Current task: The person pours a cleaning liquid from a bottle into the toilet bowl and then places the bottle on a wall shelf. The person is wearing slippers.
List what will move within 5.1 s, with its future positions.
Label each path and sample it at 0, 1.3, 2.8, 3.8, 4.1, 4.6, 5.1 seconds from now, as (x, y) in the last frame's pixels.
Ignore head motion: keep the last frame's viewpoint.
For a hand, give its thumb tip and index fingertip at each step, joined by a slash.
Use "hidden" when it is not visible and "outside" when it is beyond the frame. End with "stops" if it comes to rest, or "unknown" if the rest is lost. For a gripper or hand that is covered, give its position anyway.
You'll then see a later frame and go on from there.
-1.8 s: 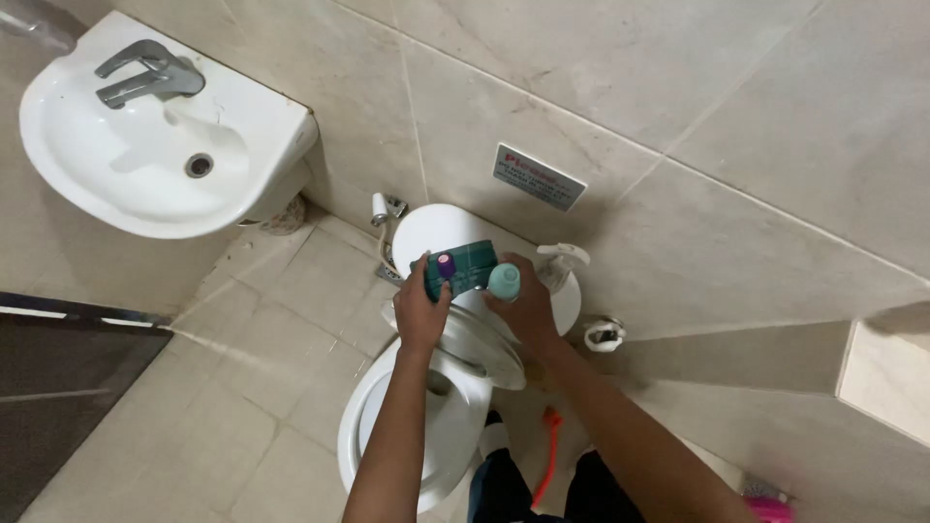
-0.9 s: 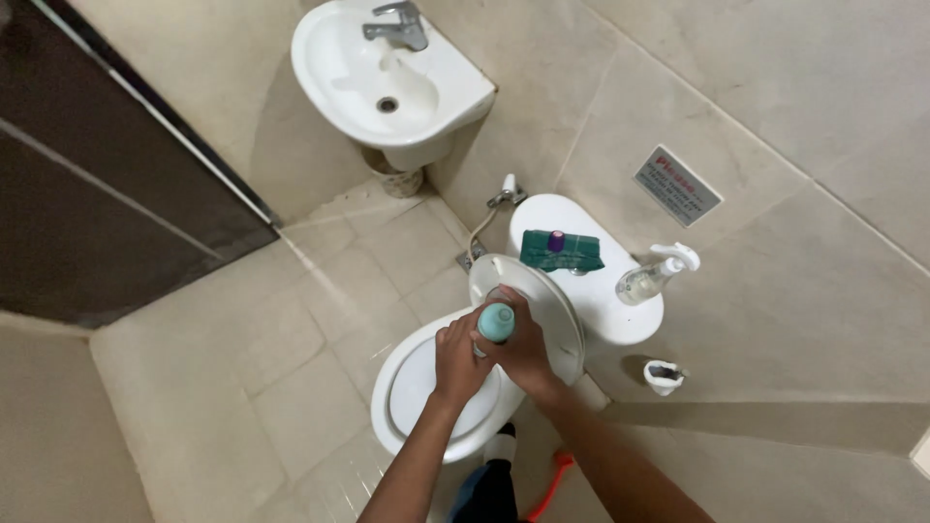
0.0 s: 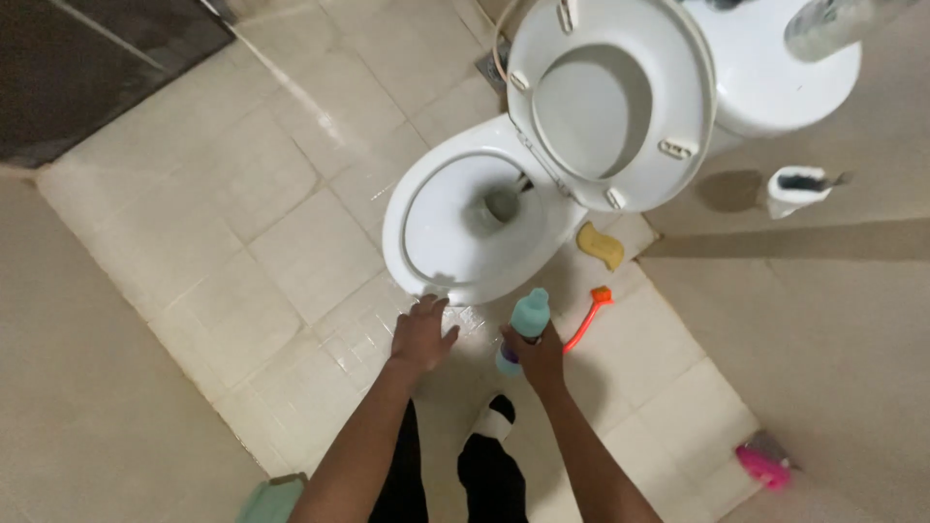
turquoise cleaner bottle with purple label: (523, 331) (486, 283) (504, 251) (436, 280) (438, 267) (436, 267) (434, 260)
left hand: (456, 331)/(442, 300) (443, 246)/(438, 235) (437, 234)/(432, 231) (439, 245)/(434, 243) (440, 232)/(435, 228) (430, 230)/(425, 226) (444, 193)/(450, 188)
right hand: (504, 330)/(519, 320) (475, 288)/(497, 271) (494, 250)/(521, 243) (429, 262)/(459, 281) (432, 241)/(457, 269) (429, 242)/(452, 268) (426, 246)/(454, 262)

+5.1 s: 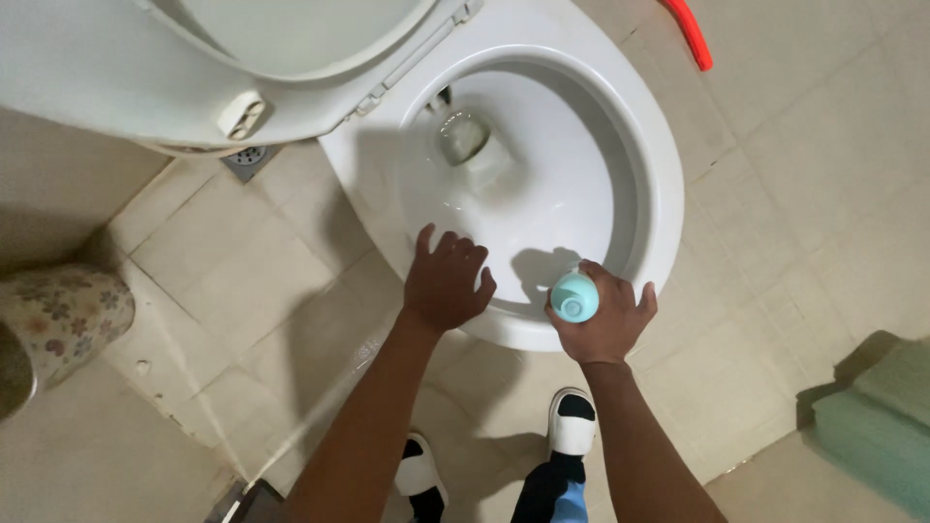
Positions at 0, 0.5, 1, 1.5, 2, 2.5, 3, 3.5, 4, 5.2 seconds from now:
turquoise cleaner bottle with purple label: (574, 296) (578, 295) (582, 304) (581, 280) (592, 251) (550, 252) (528, 228) (530, 218) (553, 243) (551, 256)
left hand: (487, 271)/(479, 258) (488, 267)/(477, 259) (495, 276)/(483, 267) (491, 250)/(480, 239) (500, 227)/(493, 208) (517, 274)/(514, 208) (512, 256)/(515, 207) (512, 246)/(517, 198) (531, 257)/(571, 226) (535, 278)/(561, 239)
right hand: (551, 303)/(582, 268) (556, 305)/(590, 266) (559, 316)/(593, 274) (556, 290)/(592, 251) (561, 255)/(585, 239) (526, 257)/(565, 242) (535, 245)/(596, 207) (623, 232)/(676, 197) (631, 224)/(674, 187) (628, 233)/(671, 194)

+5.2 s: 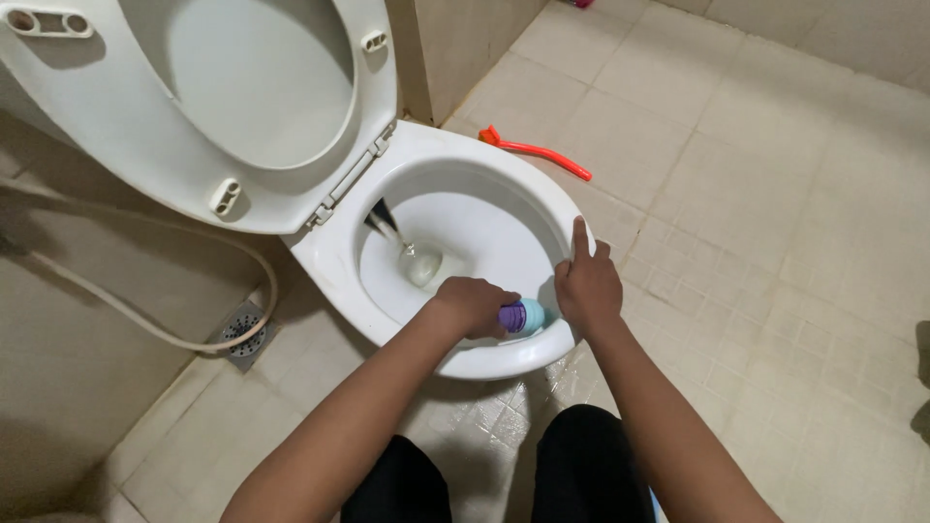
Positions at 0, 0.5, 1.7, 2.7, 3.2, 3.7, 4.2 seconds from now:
turquoise cleaner bottle with purple label: (510, 315) (524, 287) (478, 210) (509, 308) (504, 303) (489, 258) (486, 261)
left hand: (502, 339)/(514, 299) (517, 308)/(523, 275) (473, 226)/(471, 190) (496, 322)/(506, 297) (500, 322)/(497, 300) (502, 282)/(462, 240) (496, 284)/(466, 247)
right hand: (566, 263)/(582, 218) (563, 269)/(582, 223) (562, 264)/(584, 218) (574, 250)/(590, 217) (574, 249)/(592, 218) (579, 260)/(591, 226) (495, 310)/(519, 240)

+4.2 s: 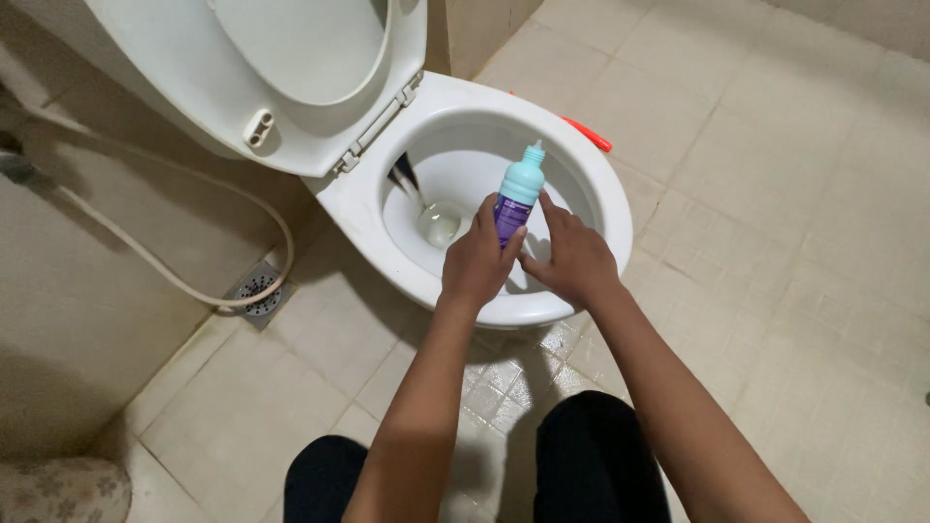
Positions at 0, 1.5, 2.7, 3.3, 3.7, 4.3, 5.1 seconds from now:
turquoise cleaner bottle with purple label: (513, 208) (520, 218) (489, 221) (463, 161) (472, 213) (490, 135) (547, 235)
left hand: (523, 230)/(493, 194) (520, 243)/(490, 211) (470, 235)/(435, 216) (469, 233)/(433, 211) stops
right hand: (519, 260)/(546, 189) (514, 244)/(527, 189) (513, 230)/(470, 208) (482, 181)/(453, 143) (493, 225)/(456, 201) (501, 156)/(488, 116) (577, 236)/(533, 232)

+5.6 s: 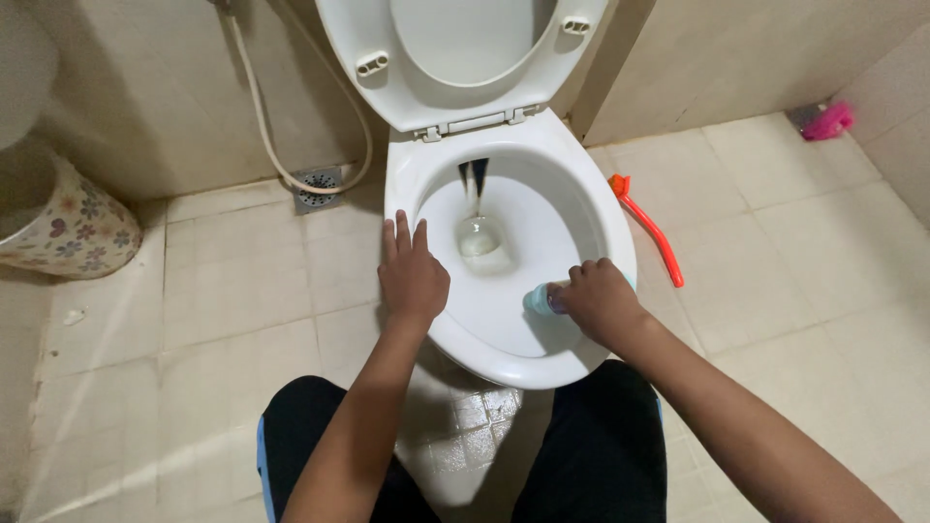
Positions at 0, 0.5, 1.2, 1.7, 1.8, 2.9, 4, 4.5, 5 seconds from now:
turquoise cleaner bottle with purple label: (552, 299) (533, 294) (491, 281) (475, 222) (470, 231) (473, 241) (459, 238) (510, 193) (475, 258)
right hand: (580, 305)/(554, 290) (565, 305)/(533, 285) (507, 295)/(486, 266) (481, 246)/(481, 206) (479, 253)/(475, 214) (480, 263)/(475, 224) (466, 262)/(459, 219) (505, 216)/(520, 175) (484, 284)/(471, 244)

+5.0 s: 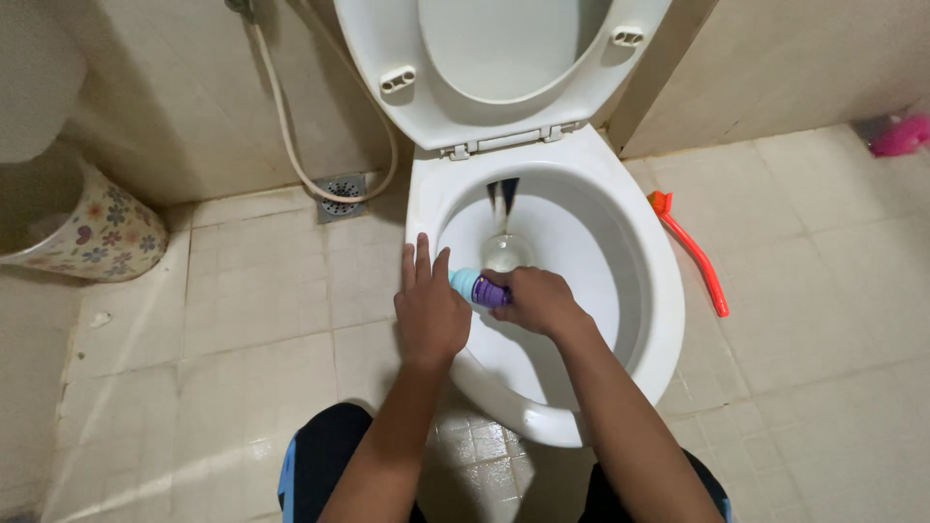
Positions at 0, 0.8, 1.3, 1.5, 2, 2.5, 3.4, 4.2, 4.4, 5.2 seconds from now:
turquoise cleaner bottle with purple label: (487, 291) (492, 269) (495, 267) (509, 240) (495, 267) (524, 228) (500, 266) (537, 312) (523, 341) (574, 306)
left hand: (448, 292)/(443, 250) (450, 290)/(447, 248) (447, 290)/(444, 248) (448, 291)/(446, 248) (447, 290)/(443, 248) (447, 290)/(444, 250) (448, 288)/(446, 246) (450, 294)/(445, 247) (464, 312)/(476, 269) (456, 309)/(465, 264)
right hand: (496, 319)/(484, 275) (501, 296)/(496, 254) (501, 292)/(497, 251) (506, 264)/(516, 222) (501, 294)/(498, 250) (522, 253)/(532, 212) (506, 293)/(504, 254) (550, 342)/(546, 310) (538, 374)/(530, 334) (589, 327)/(588, 301)

